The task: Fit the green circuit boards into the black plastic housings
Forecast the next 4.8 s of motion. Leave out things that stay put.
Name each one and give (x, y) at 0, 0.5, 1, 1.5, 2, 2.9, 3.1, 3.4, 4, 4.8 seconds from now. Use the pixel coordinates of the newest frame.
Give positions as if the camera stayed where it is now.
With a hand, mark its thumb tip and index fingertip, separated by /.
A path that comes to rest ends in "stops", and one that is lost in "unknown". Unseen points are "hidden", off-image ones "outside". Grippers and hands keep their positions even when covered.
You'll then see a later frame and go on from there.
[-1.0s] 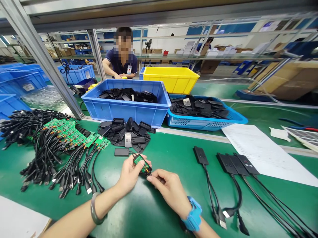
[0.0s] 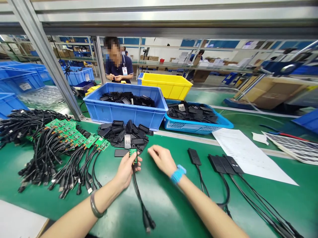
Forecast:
green circuit board with cables: (133, 156) (140, 156) (141, 158) (144, 162) hidden hidden hidden hidden hidden hidden
black plastic housing base: (133, 157) (140, 157) (141, 158) (144, 162) hidden hidden hidden hidden hidden hidden
black plastic housing cover: (150, 132) (149, 132) (153, 137) (157, 158) (150, 167) (151, 163) (168, 153) (180, 155) (198, 159) (198, 159)
green circuit board with cables: hidden hidden hidden hidden hidden hidden hidden hidden (91, 140) (162, 160)
black plastic housing base: hidden hidden hidden (168, 170) (162, 162) (154, 150) stops
left hand: (138, 152)/(139, 153) (148, 164)/(145, 156) (149, 166)/(146, 156) (152, 175)/(149, 164) (156, 185)/(155, 168) (157, 182)/(153, 157) (157, 188)/(153, 160) (153, 190)/(159, 173) (100, 145)/(102, 143) (131, 159)/(133, 154)
right hand: (149, 149)/(149, 156) (150, 136)/(151, 137) (158, 142)/(157, 141) (163, 152)/(161, 150) (153, 158)/(157, 160) (145, 168)/(151, 149) (165, 156)/(168, 143) (186, 157)/(184, 151) (159, 160)/(157, 150) (155, 162)/(142, 156)

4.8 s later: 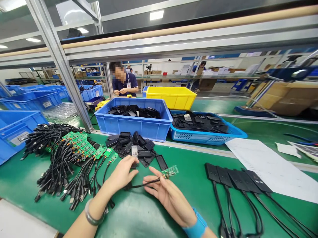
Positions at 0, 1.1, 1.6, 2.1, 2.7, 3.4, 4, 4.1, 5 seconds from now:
green circuit board with cables: (170, 172) (150, 173) (148, 175) (148, 177) (146, 177) (145, 175) (133, 163) (134, 162) hidden
black plastic housing base: (133, 165) (147, 171) (147, 174) (147, 176) (146, 176) (145, 175) (134, 164) (135, 163) hidden
black plastic housing cover: hidden hidden hidden hidden hidden hidden (133, 149) (133, 150) (152, 177)
left hand: (138, 171)/(140, 166) (150, 174)/(151, 162) (150, 171)/(150, 166) (150, 171)/(148, 168) (149, 171)/(146, 165) (148, 170)/(145, 165) (143, 167)/(136, 158) (143, 166)/(138, 158) (162, 190)/(159, 171)
right hand: (162, 174)/(149, 168) (159, 183)/(154, 175) (158, 185)/(152, 177) (153, 186)/(159, 196) (151, 187)/(155, 196) (147, 183)/(155, 194) (134, 154)/(133, 149) (136, 149)/(135, 148) (158, 169)/(155, 172)

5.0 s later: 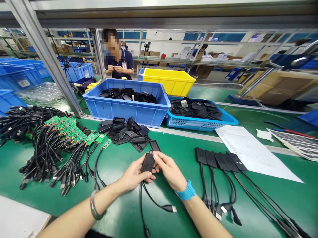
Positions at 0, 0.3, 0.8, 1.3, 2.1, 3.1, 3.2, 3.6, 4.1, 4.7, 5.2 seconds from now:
black plastic housing cover: (148, 163) (148, 164) (184, 149) (192, 154) stops
green circuit board with cables: (106, 143) (106, 143) (106, 145) (134, 152) (144, 154) (142, 155) (142, 155) (142, 157) (140, 159) (140, 160) (129, 150)
black plastic housing base: hidden hidden hidden hidden (133, 146) (138, 152) (139, 152) (142, 156) (140, 158) (140, 159) (129, 151)
left hand: (156, 174)/(153, 156) (157, 173)/(155, 159) (120, 150)/(124, 145) (127, 159)/(128, 154) (137, 150)/(135, 140) (144, 157)/(143, 148) (144, 157)/(143, 148) (145, 155)/(144, 150) (143, 155)/(142, 152) (142, 155)/(142, 152) (134, 148)/(133, 148)
right hand: (153, 155)/(150, 157) (151, 157)/(148, 159) (180, 152)/(183, 141) (140, 171)/(132, 163) (154, 161)/(149, 151) (154, 166)/(146, 159) (154, 166)/(146, 159) (151, 167)/(143, 161) (145, 167)/(147, 176) (144, 165)/(148, 176) (144, 140)/(144, 139)

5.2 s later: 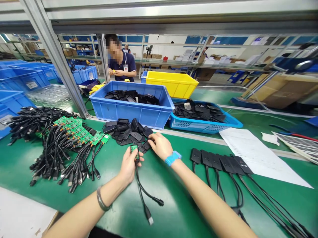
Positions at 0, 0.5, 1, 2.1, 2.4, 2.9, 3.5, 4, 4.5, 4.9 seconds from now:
green circuit board with cables: (134, 151) (144, 152) (153, 160) hidden hidden hidden hidden hidden hidden hidden
black plastic housing base: (134, 151) (144, 153) (152, 161) hidden hidden hidden hidden hidden hidden hidden
black plastic housing cover: (148, 134) (152, 131) (158, 165) (158, 160) (182, 150) (190, 152) stops
green circuit board with cables: (105, 139) (105, 139) (105, 139) (105, 139) (105, 139) (106, 139) (164, 148) (149, 153) (147, 154) (146, 156)
black plastic housing base: hidden hidden hidden hidden hidden hidden (142, 145) (137, 149) (142, 151) (144, 154)
left hand: (139, 148)/(138, 149) (151, 158)/(147, 151) (160, 182)/(159, 167) (163, 181)/(159, 153) (149, 166)/(152, 149) (105, 149)/(107, 143) (146, 159)/(150, 145) (145, 151)/(142, 148) (148, 156)/(146, 146) (148, 156)/(147, 146)
right hand: (149, 141)/(149, 140) (158, 131)/(155, 130) (162, 160)/(161, 159) (152, 164)/(157, 144) (178, 150)/(182, 142) (157, 161)/(152, 157) (165, 155)/(159, 152) (157, 162)/(154, 154) (156, 164)/(152, 155) (156, 166)/(150, 156)

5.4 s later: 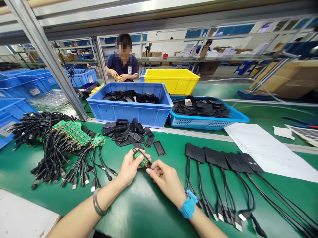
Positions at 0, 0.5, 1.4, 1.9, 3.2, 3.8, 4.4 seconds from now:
green circuit board with cables: (142, 159) (142, 160) (135, 150) (148, 159) hidden hidden hidden
black plastic housing base: (142, 158) (142, 160) (136, 150) (148, 161) hidden hidden hidden
black plastic housing cover: hidden hidden (148, 134) (152, 164) (153, 160) (168, 155) (181, 150)
green circuit board with cables: hidden hidden hidden hidden (101, 140) (96, 141) (127, 144)
left hand: (145, 154)/(144, 152) (144, 155)/(142, 152) (144, 160)/(141, 149) (157, 183)/(157, 164) (159, 181)/(155, 152) (108, 145)/(112, 142) (129, 156)/(126, 154)
right hand: (147, 169)/(150, 173) (145, 167)/(147, 177) (149, 140)/(148, 141) (157, 156)/(157, 157) (148, 167)/(153, 144) (173, 151)/(172, 141) (155, 161)/(153, 150)

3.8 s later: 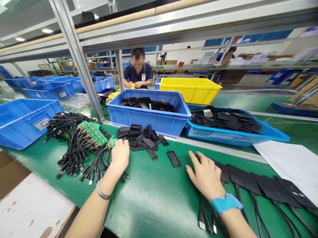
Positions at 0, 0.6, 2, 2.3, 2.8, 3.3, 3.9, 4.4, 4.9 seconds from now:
black plastic housing cover: (184, 167) (200, 164) stops
green circuit board with cables: (114, 142) (145, 149) (164, 163) (163, 162) (159, 165) (157, 165) (143, 154) (147, 159) (154, 163)
black plastic housing base: (174, 159) (180, 156) (157, 161) (159, 162) (158, 166) (156, 165) (143, 155) (150, 158) (156, 163)
black plastic housing cover: hidden hidden hidden hidden hidden hidden (155, 158) (163, 164) (172, 173)
left hand: (124, 148)/(127, 146) (144, 161)/(141, 160) (161, 170)/(162, 158) (161, 165)/(163, 154) (161, 162)/(158, 159) (158, 161)/(155, 158) (146, 149)/(147, 150) (160, 162)/(152, 158) (165, 177)/(162, 165)
right hand: (190, 164)/(190, 153) (170, 172)/(168, 159) (177, 177)/(168, 166) (176, 177)/(166, 167) (165, 177)/(170, 188) (163, 173)/(166, 183) (155, 160)/(154, 156) unknown

